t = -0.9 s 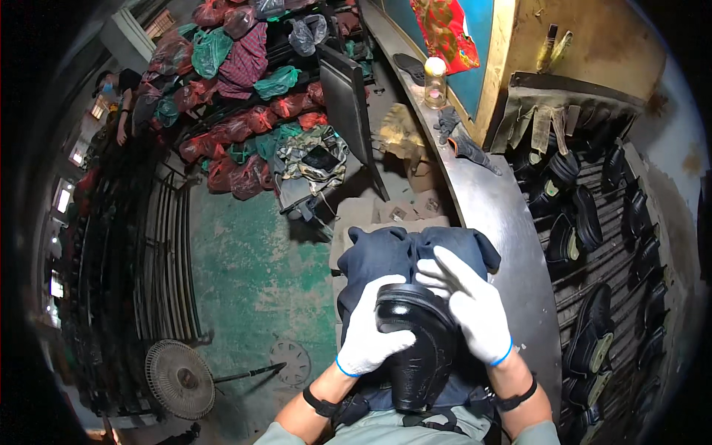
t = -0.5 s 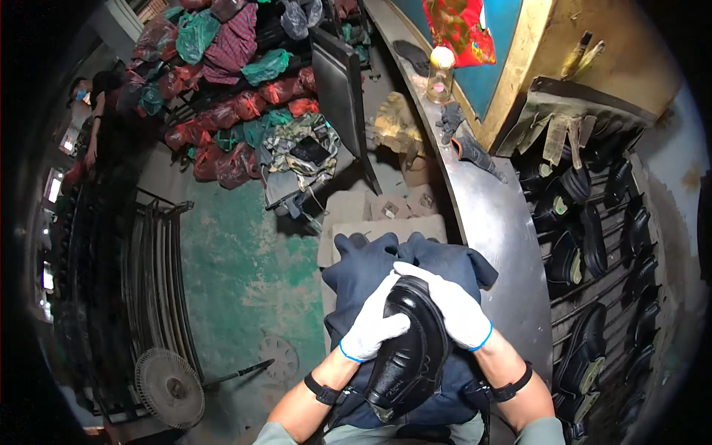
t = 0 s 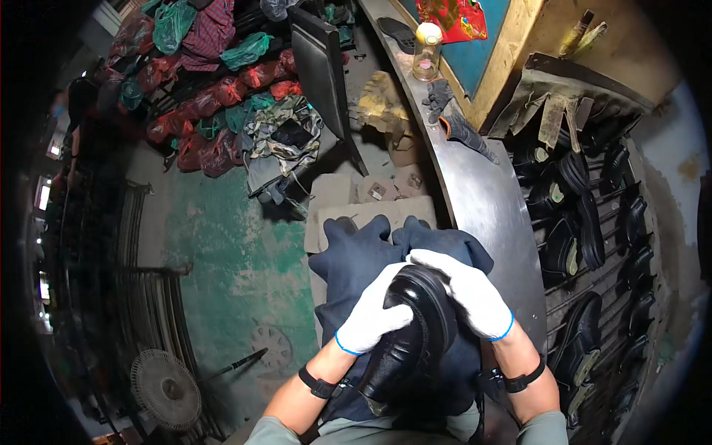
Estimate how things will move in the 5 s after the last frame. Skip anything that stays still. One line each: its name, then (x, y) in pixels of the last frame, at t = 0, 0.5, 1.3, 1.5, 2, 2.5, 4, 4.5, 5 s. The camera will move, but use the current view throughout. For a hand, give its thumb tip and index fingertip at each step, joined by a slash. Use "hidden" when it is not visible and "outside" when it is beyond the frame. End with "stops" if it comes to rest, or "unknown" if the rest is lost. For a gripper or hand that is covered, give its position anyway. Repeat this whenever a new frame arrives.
black leather shoe: (407, 337) (411, 341) (429, 381) (426, 381) (423, 384) (533, 355) hidden hidden hidden
black shoe upper on a green last: (560, 250) (560, 250) (560, 250) (560, 250) (560, 250) (560, 250) (515, 344) (456, 390) (414, 385)
black rubber shoe sole: (591, 228) (591, 228) (591, 228) (591, 228) (591, 228) (591, 228) (402, 375) (383, 329) (382, 336)
left hand: (414, 314)/(417, 271) (428, 313)/(411, 278) (426, 331)/(431, 279) (428, 400)/(446, 314) (424, 396)/(440, 330) (553, 314)/(565, 273) (412, 363)/(435, 316) (339, 332)/(410, 275) (347, 408)/(429, 293)
right hand: (439, 287)/(417, 259) (410, 325)/(414, 258) (437, 435)/(453, 350) (424, 421)/(449, 373) (422, 420)/(445, 375) (549, 382)/(553, 341) (527, 387)/(506, 335) (428, 442)/(501, 372) (414, 434)/(462, 373)

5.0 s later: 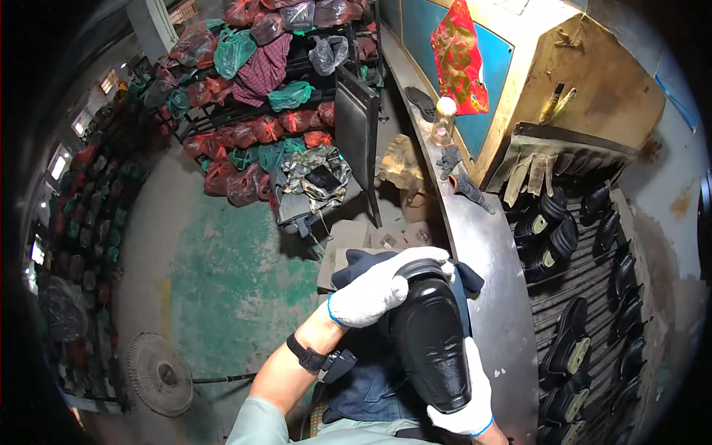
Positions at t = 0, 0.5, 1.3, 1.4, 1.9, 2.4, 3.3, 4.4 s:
black shoe upper on a green last: (432, 343) (433, 329) (409, 324) (412, 330) (407, 309) (420, 299) (426, 339) (394, 336)
black rubber shoe sole: (407, 303) (406, 310) (425, 341) (424, 346) (427, 374) (423, 339) (398, 330) (421, 332)
left hand: (403, 294)/(445, 254) (408, 289)/(448, 255) (412, 411)/(434, 398) (411, 406)/(436, 393) (410, 383)/(414, 353) (414, 336)/(401, 300) (438, 395)/(406, 338) (372, 307)/(406, 308)
right hand: (427, 408)/(468, 341) (425, 398)/(464, 330) (449, 298)/(434, 286) (446, 329)/(435, 318) (440, 397)/(422, 370) (434, 352)/(442, 319) (489, 356)/(459, 332) (426, 319)/(432, 292)

